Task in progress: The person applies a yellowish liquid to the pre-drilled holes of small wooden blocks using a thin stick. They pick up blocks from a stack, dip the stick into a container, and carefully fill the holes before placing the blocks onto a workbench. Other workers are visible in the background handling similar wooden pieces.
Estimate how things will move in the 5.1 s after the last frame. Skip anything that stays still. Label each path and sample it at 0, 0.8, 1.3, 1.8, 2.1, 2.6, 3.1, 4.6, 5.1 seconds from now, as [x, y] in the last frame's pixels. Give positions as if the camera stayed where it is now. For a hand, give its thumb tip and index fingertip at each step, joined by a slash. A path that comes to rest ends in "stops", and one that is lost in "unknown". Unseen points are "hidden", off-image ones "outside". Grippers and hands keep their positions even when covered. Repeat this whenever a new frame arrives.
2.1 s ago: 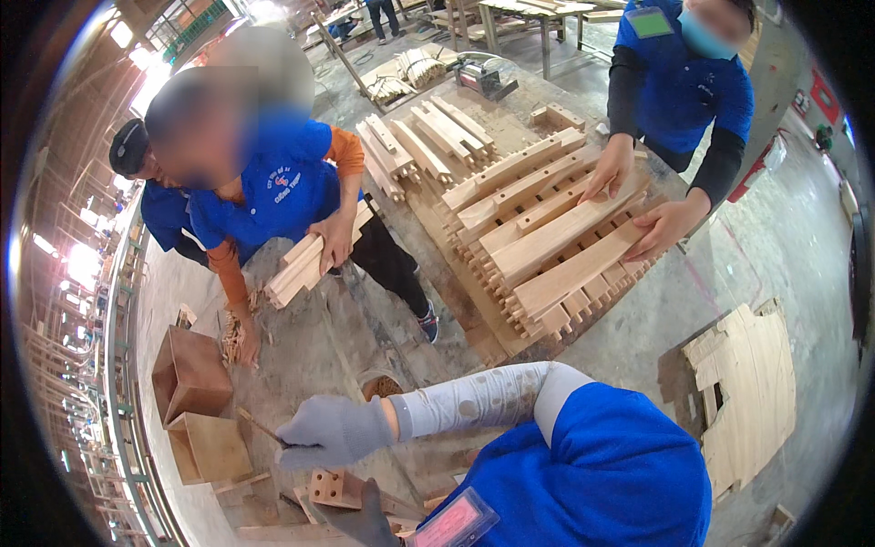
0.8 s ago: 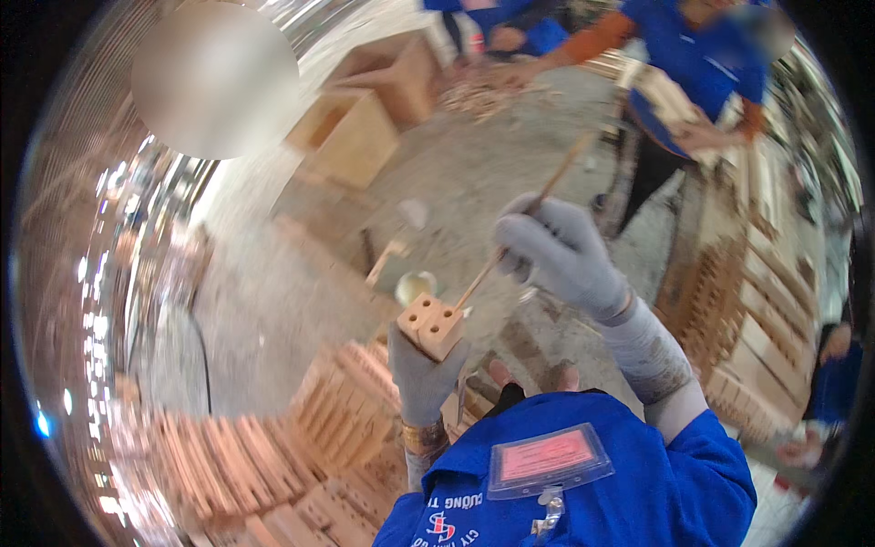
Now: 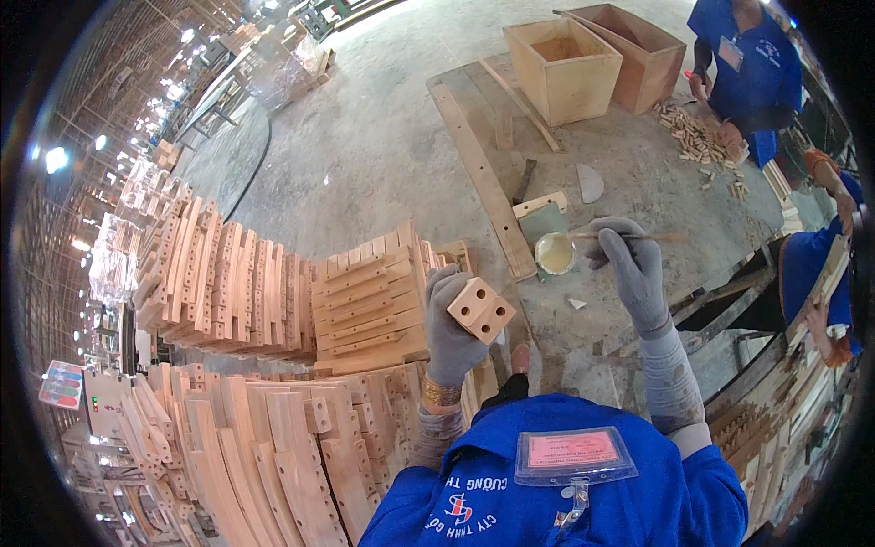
thin wooden glue stick: [622, 237] [588, 320] [533, 269] [601, 262] [573, 256] [586, 269] [605, 256] [631, 276] [614, 303]
bundle of drilled wooden pieces: [480, 310] [452, 324] [400, 224] [456, 291] [467, 297] [467, 292] [478, 283] [498, 277] [498, 275]
left hand: [504, 313]/[470, 279] [288, 420]/[252, 165] [378, 270]/[400, 235] [419, 283]/[438, 258] [429, 282]/[446, 263] [424, 278]/[442, 261] [435, 272]/[452, 259] [446, 268]/[461, 253] [445, 265]/[460, 250]
right hand: [606, 235]/[594, 231] [543, 423]/[572, 306] [491, 335]/[514, 237] [589, 261]/[585, 259] [565, 254]/[570, 257] [574, 268]/[572, 266] [615, 246]/[606, 252] [595, 280]/[593, 273] [571, 310]/[578, 297]

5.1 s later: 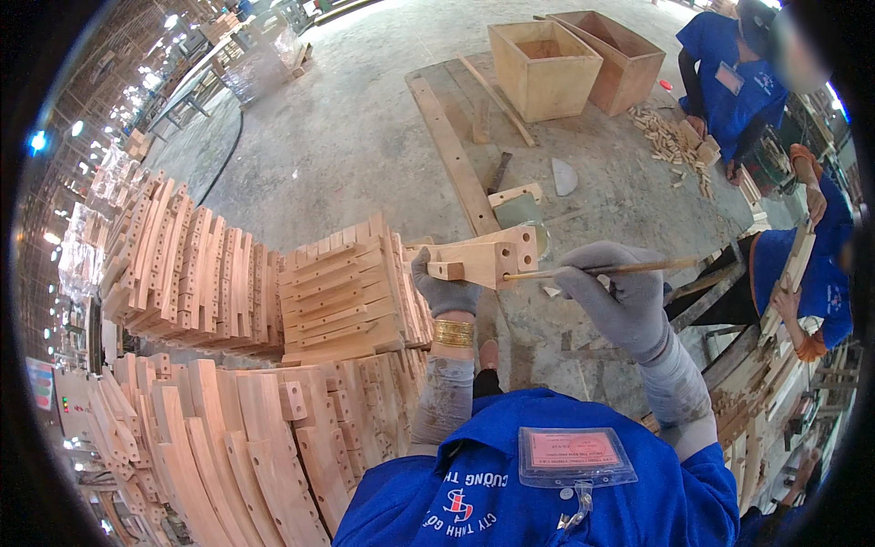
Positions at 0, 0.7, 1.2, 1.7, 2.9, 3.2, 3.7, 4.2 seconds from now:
thin wooden glue stick: [602, 269] [633, 238] [551, 240] [563, 249] [628, 229] [631, 244] [625, 250] [678, 266]
bundle of drilled wooden pieces: [474, 260] [468, 258] [448, 265] [450, 259] [469, 251] [468, 250] [472, 250] [477, 229]
left hand: [422, 249]/[437, 235] [410, 252]/[426, 238] [392, 263]/[410, 246] [398, 255]/[417, 237] [414, 243]/[433, 233] [413, 242]/[430, 234] [416, 240]/[433, 232] [422, 212]/[435, 206]
right hand: [561, 277]/[566, 265] [603, 235]/[598, 233] [539, 244]/[544, 246] [551, 248]/[550, 247] [610, 225]/[601, 222] [608, 241]/[602, 237] [589, 254]/[589, 240] [665, 262]/[661, 253]

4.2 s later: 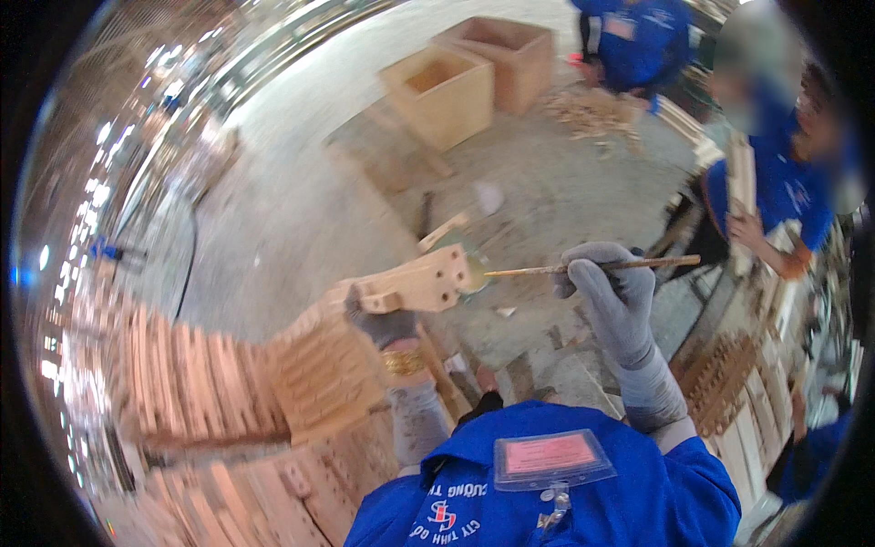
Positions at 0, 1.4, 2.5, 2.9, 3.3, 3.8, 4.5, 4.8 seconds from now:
thin wooden glue stick: [592, 267] [589, 305] [452, 292] [445, 286] [421, 273] [450, 132] [583, 206] [583, 192]
bundle of drilled wooden pieces: [407, 284] [641, 87] stops
bundle of drilled wooden pieces: hidden hidden [329, 310] [315, 314] [254, 289] [307, 182] [540, 199] [536, 198]
left hand: [354, 286]/[365, 275] [369, 300]/[340, 302] [343, 349]/[348, 311] [345, 336]/[334, 296] [271, 295]/[242, 276] [244, 218]/[207, 174] [560, 232]/[518, 152] [551, 208]/[519, 166]
right hand: [576, 268]/[569, 260] [557, 287]/[547, 277] [437, 292]/[430, 275] [439, 300]/[429, 282] [417, 291]/[405, 271] [420, 183]/[423, 117] [552, 211]/[556, 192] [555, 216]/[568, 199]

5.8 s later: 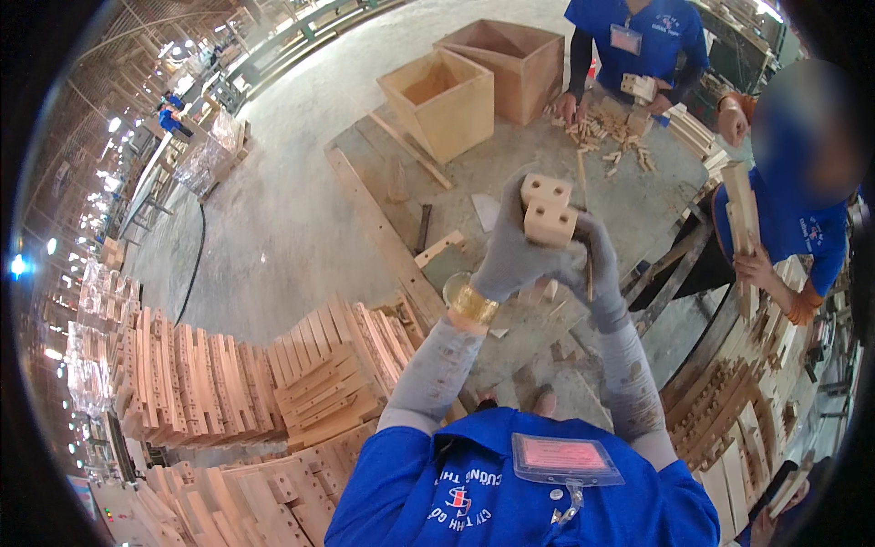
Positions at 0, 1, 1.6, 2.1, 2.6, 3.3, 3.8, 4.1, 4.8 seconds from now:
thin wooden glue stick: [587, 226] [480, 299] [504, 279] [488, 284] [469, 291] [494, 306] [491, 316] [506, 279] [513, 316]
bundle of drilled wooden pieces: [545, 219] [288, 282] [409, 353] [436, 343] [431, 344] [429, 349] [431, 347] [433, 340] [437, 340]
left hand: [570, 249]/[530, 169] [285, 303]/[234, 285] [439, 361]/[403, 342] [458, 353]/[424, 328] [456, 353]/[419, 328] [446, 354]/[419, 340] [446, 356]/[421, 336] [451, 349]/[424, 332] [466, 339]/[435, 318]
right hand: [548, 265]/[568, 215] [471, 303]/[472, 300] [505, 276]/[499, 278] [459, 302]/[458, 294] [444, 305]/[448, 298] [483, 309]/[484, 304] [489, 316]/[486, 311] [522, 274]/[512, 276] [486, 323]/[486, 316]

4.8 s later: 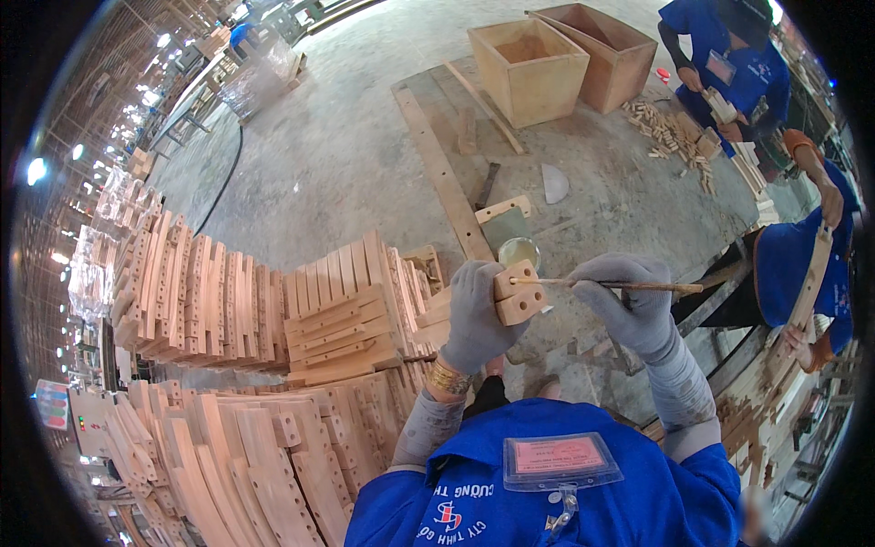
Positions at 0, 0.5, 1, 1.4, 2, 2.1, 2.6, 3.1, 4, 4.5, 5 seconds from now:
thin wooden glue stick: [611, 284] [622, 279] [623, 301] [623, 298] [611, 264] [607, 266] [646, 276] [625, 309] [538, 259] [570, 258] [593, 287]
bundle of drilled wooden pieces: [503, 297] [501, 299] [502, 300] [503, 295] [504, 299] [503, 299] [496, 296] [495, 302] [455, 305] [461, 297] [488, 296]
left hand: [530, 302]/[509, 272] [528, 307]/[505, 274] [529, 307]/[505, 275] [525, 304]/[500, 271] [524, 311]/[501, 275] [520, 311]/[500, 274] [518, 307]/[489, 271] [514, 310]/[486, 277] [476, 309]/[447, 278] [477, 303]/[455, 275] [505, 302]/[483, 274]
right hand: [581, 286]/[584, 279] [607, 279]/[602, 268] [582, 314]/[588, 301] [585, 311]/[589, 296] [568, 274]/[568, 265] [569, 272]/[568, 268] [614, 277]/[606, 280] [587, 327]/[587, 309] [533, 263]/[535, 262] [559, 259]/[553, 259] [571, 295]/[570, 286]

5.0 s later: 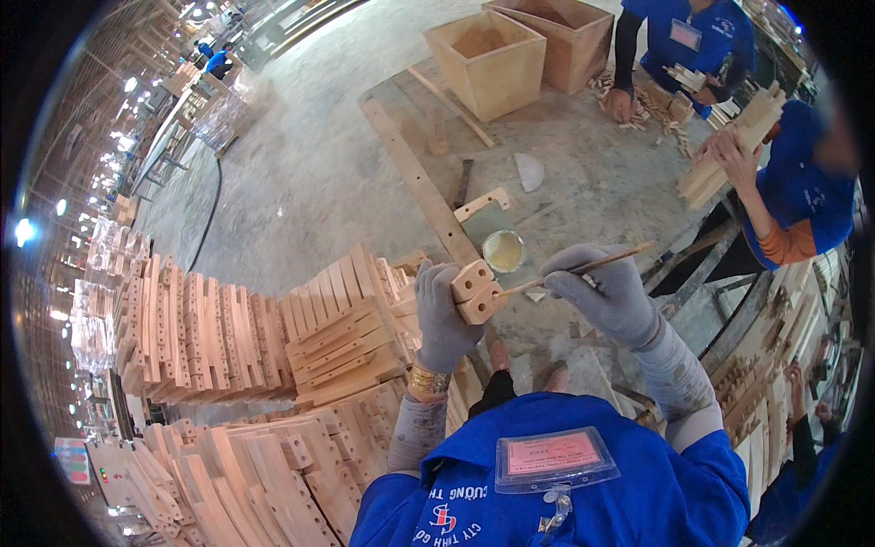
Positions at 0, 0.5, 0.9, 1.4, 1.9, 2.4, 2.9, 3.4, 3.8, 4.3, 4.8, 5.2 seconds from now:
thin wooden glue stick: [574, 271] [611, 272] [587, 270] [555, 267] [551, 260] [526, 259] [544, 281] [562, 246] [580, 233] [580, 231] [591, 225] [600, 246]
bundle of drilled wooden pieces: [473, 294] [478, 299] [434, 309] [410, 224] [395, 280] [416, 290] [415, 282] [430, 279] [438, 273] stops
left hand: [492, 298]/[465, 274] [498, 301]/[471, 277] [450, 328]/[393, 275] [223, 191]/[272, 90] [372, 300]/[388, 257] [375, 278]/[398, 257] [374, 271]/[395, 253] [386, 267]/[398, 252] [392, 266]/[403, 253] [385, 267]/[394, 251] stops
right hand: [553, 282]/[551, 273] [592, 275]/[583, 272] [582, 316]/[579, 265] [521, 364]/[541, 253] [530, 255]/[527, 228] [516, 261]/[517, 261] [528, 281]/[523, 272] [570, 237]/[560, 244] [579, 224]/[574, 227] [551, 234]/[551, 232] [577, 220]/[568, 223] [568, 247]/[565, 244]

